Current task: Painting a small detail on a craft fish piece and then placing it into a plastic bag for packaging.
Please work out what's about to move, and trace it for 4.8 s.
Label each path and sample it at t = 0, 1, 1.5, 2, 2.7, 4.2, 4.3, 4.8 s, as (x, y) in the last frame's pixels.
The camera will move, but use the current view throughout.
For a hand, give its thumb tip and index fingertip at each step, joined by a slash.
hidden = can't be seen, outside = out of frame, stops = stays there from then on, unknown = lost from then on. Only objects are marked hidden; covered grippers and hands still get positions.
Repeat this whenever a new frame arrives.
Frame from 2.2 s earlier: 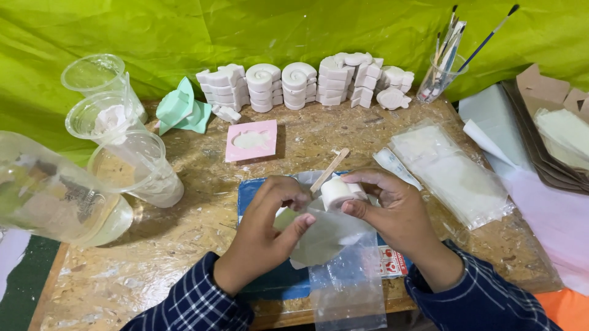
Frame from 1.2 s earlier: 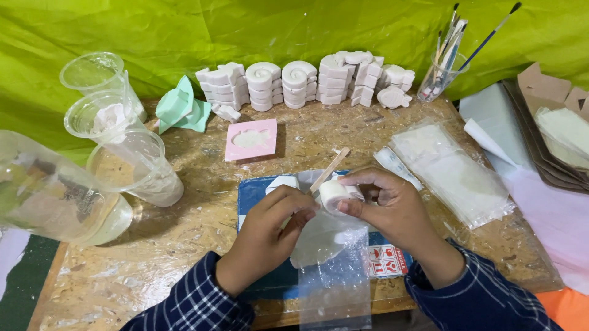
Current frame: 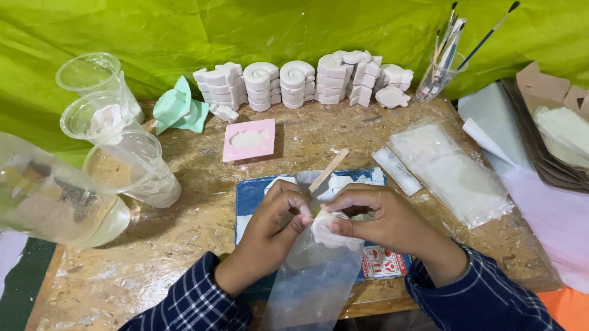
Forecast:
white plaster fish piece: (335, 229) (332, 213) (336, 224) (330, 219) (315, 190) (305, 207) (313, 218) (282, 191)
clear plastic bag: (313, 274) (341, 264) (347, 266) (333, 268) (327, 251) (307, 237) (311, 241) (315, 217)
left hand: (310, 214)/(309, 219) (299, 207)/(292, 206) (303, 214)/(294, 211) (298, 203)/(305, 197) (276, 183)/(286, 189) (301, 206)/(294, 170) (314, 221)/(320, 201) (287, 193)/(282, 169)
right hand: (330, 229)/(322, 213) (339, 202)/(321, 193) (340, 211)/(322, 204) (335, 206)/(319, 197) (351, 183)/(331, 173) (344, 199)/(343, 178) (346, 194)/(342, 178) (336, 201)/(337, 161)

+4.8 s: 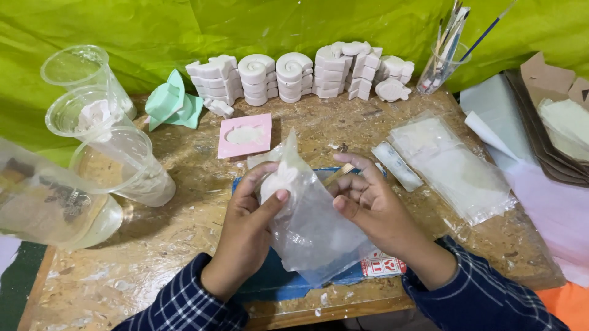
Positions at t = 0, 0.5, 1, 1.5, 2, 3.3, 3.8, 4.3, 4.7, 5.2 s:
white plaster fish piece: (278, 190) (282, 198) (284, 203) (309, 247) (311, 251) (306, 209) (310, 221) (313, 231) (314, 248) (321, 274)
clear plastic bag: (313, 217) (324, 230) (319, 226) (321, 268) (309, 269) (311, 232) (306, 251) (310, 254) (309, 263) (317, 271)
left hand: (283, 192)/(279, 167) (275, 186)/(278, 162) (280, 186)/(288, 171) (311, 220)/(313, 200) (296, 204)/(292, 213) (324, 234)/(296, 173) (301, 203)/(319, 196) (308, 212)/(319, 208) (310, 213)/(312, 226) (324, 263)/(331, 251)
right hand: (334, 201)/(336, 158) (339, 198)/(336, 182) (338, 193)/(335, 160) (331, 223)/(306, 207) (330, 224)/(321, 226) (340, 192)/(342, 204) (350, 197)/(346, 198) (360, 191)/(342, 190) (361, 203)/(351, 206) (364, 210)/(351, 217)

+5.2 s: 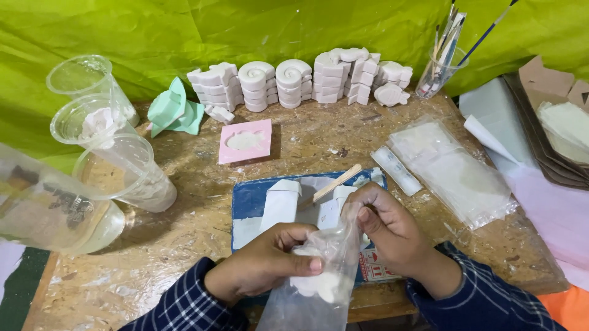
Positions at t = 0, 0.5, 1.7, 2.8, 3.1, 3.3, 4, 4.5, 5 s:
white plaster fish piece: (319, 278) (307, 222) (315, 206) (314, 225) (309, 238) (319, 199) (336, 245) (318, 220) (312, 218)
clear plastic bag: (315, 274) (315, 228) (317, 220) (325, 229) (316, 234) (322, 199) (331, 225) (318, 208) (310, 210)
left hand: (322, 266)/(329, 254) (307, 213)/(307, 205) (314, 225)/(312, 185) (292, 199)/(296, 210) (284, 193)/(290, 197) (308, 214)/(305, 180) (326, 247)/(331, 236) (303, 209)/(318, 194) (293, 201)/(310, 204)
right hand: (361, 213)/(348, 220) (320, 229)/(323, 174) (334, 199)/(331, 184) (331, 209)/(321, 195) (324, 216)/(315, 204) (341, 184)/(335, 191) (345, 184)/(340, 199) (332, 199)/(336, 202) (323, 218)/(319, 199)

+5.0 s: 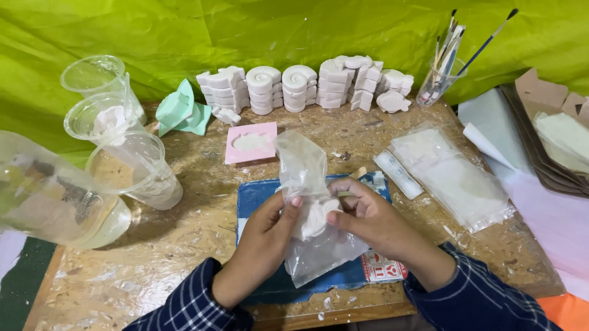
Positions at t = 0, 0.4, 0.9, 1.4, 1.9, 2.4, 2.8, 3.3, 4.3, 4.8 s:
white plaster fish piece: (317, 217) (315, 227) (319, 191) (327, 201) (330, 205) (337, 203) (328, 223) (327, 238) (327, 206) (323, 203)
clear plastic bag: (314, 210) (319, 216) (329, 183) (343, 187) (343, 194) (354, 189) (355, 198) (352, 189) (336, 167) (341, 164)
left hand: (299, 199)/(314, 204) (288, 204)/(298, 219) (300, 198)/(289, 210) (297, 204)/(286, 216) (294, 199)/(283, 208) (307, 209)/(306, 200) (324, 226)/(326, 201) (313, 236)/(329, 216) (317, 223)/(311, 181) (312, 217)/(309, 188)
right hand: (326, 218)/(322, 199) (338, 213)/(332, 202) (337, 203)/(346, 192) (351, 192)/(362, 197) (346, 187)/(333, 193) (351, 180)/(338, 190) (355, 194)/(337, 206) (346, 189)/(324, 190) (331, 175)/(315, 162) (367, 141)/(370, 126)

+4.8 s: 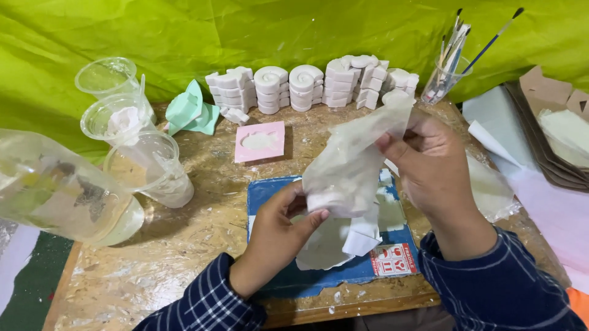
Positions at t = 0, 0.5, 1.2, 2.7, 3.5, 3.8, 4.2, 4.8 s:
white plaster fish piece: (337, 200) hidden hidden (374, 170) (330, 135) (333, 141) (341, 158) (333, 153)
clear plastic bag: (354, 161) (340, 160) (350, 185) (385, 123) (324, 76) (308, 90) (334, 99) (326, 97)
left hand: (326, 213)/(323, 185) (316, 133)/(326, 134) (305, 146)/(316, 163) (344, 153)/(337, 170) (303, 111)/(303, 108) (330, 124)/(304, 98) (348, 137)/(327, 117) (318, 109)/(310, 107)
right hand: (381, 139)/(384, 124) (365, 126)/(365, 115) (404, 165)/(402, 165) (468, 55)/(517, 28) (346, 101)/(343, 107) (347, 107)/(342, 118) (348, 116)/(338, 117) (370, 105)/(363, 107)

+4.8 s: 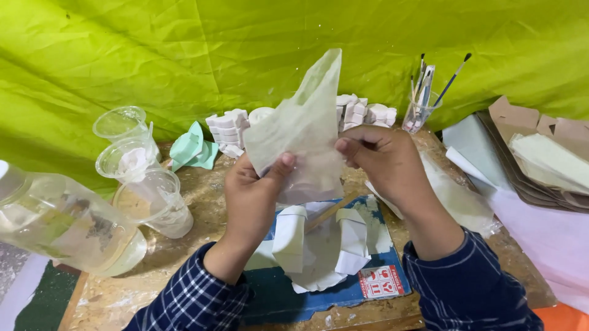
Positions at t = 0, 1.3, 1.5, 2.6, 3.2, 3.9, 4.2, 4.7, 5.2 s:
white plaster fish piece: (311, 183) (310, 187) (308, 178) (319, 187) (311, 188) (301, 187) (305, 187) (309, 185) (328, 182)
clear plastic bag: (302, 136) (306, 136) (309, 133) (321, 176) (315, 177) (307, 172) (311, 171) (315, 169) (328, 168)
left hand: (294, 147)/(289, 145) (280, 147)/(295, 163) (285, 139)/(295, 152) (296, 161)/(297, 162) (298, 158)/(296, 156) (285, 151)/(283, 149) (287, 152)/(286, 150) (291, 155)/(290, 146) (296, 160)/(295, 152)
right hand: (339, 141)/(334, 143) (321, 145)/(323, 125) (327, 142)/(349, 111) (350, 153)/(351, 154) (345, 154)/(348, 150) (336, 163)/(339, 168) (345, 163)/(342, 164) (354, 154)/(345, 158) (362, 149)/(355, 154)

